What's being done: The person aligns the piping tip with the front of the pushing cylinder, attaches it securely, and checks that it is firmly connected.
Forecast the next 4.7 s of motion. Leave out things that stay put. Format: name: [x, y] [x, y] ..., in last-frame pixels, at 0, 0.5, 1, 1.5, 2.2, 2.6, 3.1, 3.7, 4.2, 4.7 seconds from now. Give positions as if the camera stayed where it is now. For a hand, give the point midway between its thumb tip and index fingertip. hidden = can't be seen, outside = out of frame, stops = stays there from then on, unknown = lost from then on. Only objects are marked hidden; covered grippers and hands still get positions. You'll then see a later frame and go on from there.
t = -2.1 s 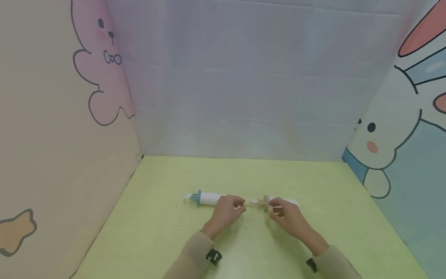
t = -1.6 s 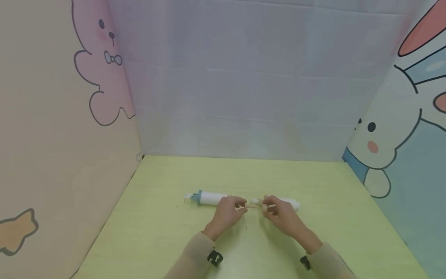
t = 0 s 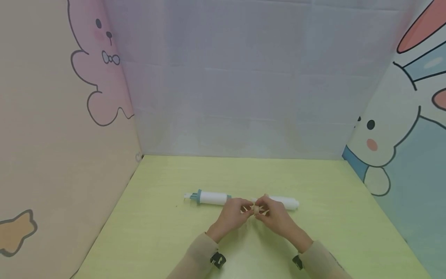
long beige piping tip: [259, 211] [259, 211] [261, 211] [261, 212] [262, 211] [262, 211] [262, 212] [264, 213] [265, 213] [271, 212]

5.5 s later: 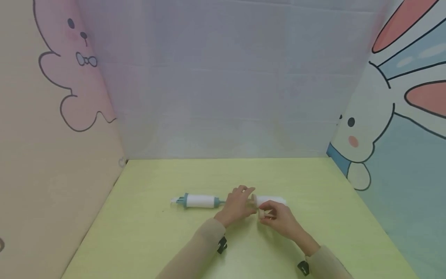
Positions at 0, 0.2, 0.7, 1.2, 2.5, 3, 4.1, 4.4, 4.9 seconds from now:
white piping cylinder with beige plunger: [266, 201] [266, 201] [266, 202] [265, 203] [247, 199] [240, 200] [230, 205] stops
long beige piping tip: [268, 215] [271, 216] [273, 217] [276, 218] [273, 214] [273, 211] [263, 205] [261, 206] [259, 208]
beige screw collar ring: [261, 214] [264, 214] [266, 215] [269, 216] [267, 212] [266, 209] [257, 204] [255, 205] [253, 207]
left hand: [255, 200] [258, 202] [263, 199] [263, 201] [247, 198] [240, 200] [230, 204] [228, 206] [228, 207]
right hand: [259, 215] [261, 216] [263, 216] [266, 217] [264, 213] [263, 210] [254, 205] [252, 206] [250, 208]

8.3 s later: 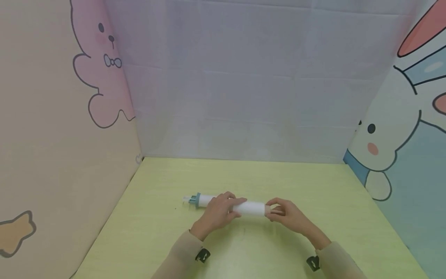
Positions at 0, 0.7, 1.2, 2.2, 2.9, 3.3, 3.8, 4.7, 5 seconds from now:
white piping cylinder with beige plunger: [244, 207] [243, 207] [243, 208] [243, 207] [243, 207] [243, 207] [247, 208] [267, 202] [272, 203]
long beige piping tip: [275, 212] [273, 212] [274, 212] [274, 210] [274, 211] [275, 210] [278, 211] [297, 204] [303, 205]
beige screw collar ring: [268, 210] [266, 210] [267, 211] [266, 209] [266, 209] [267, 209] [271, 210] [290, 203] [296, 204]
left hand: [243, 208] [242, 209] [241, 208] [241, 208] [241, 208] [242, 208] [245, 209] [264, 202] [270, 202]
right hand: [265, 212] [265, 208] [265, 211] [264, 210] [263, 210] [264, 210] [267, 212] [287, 202] [293, 202]

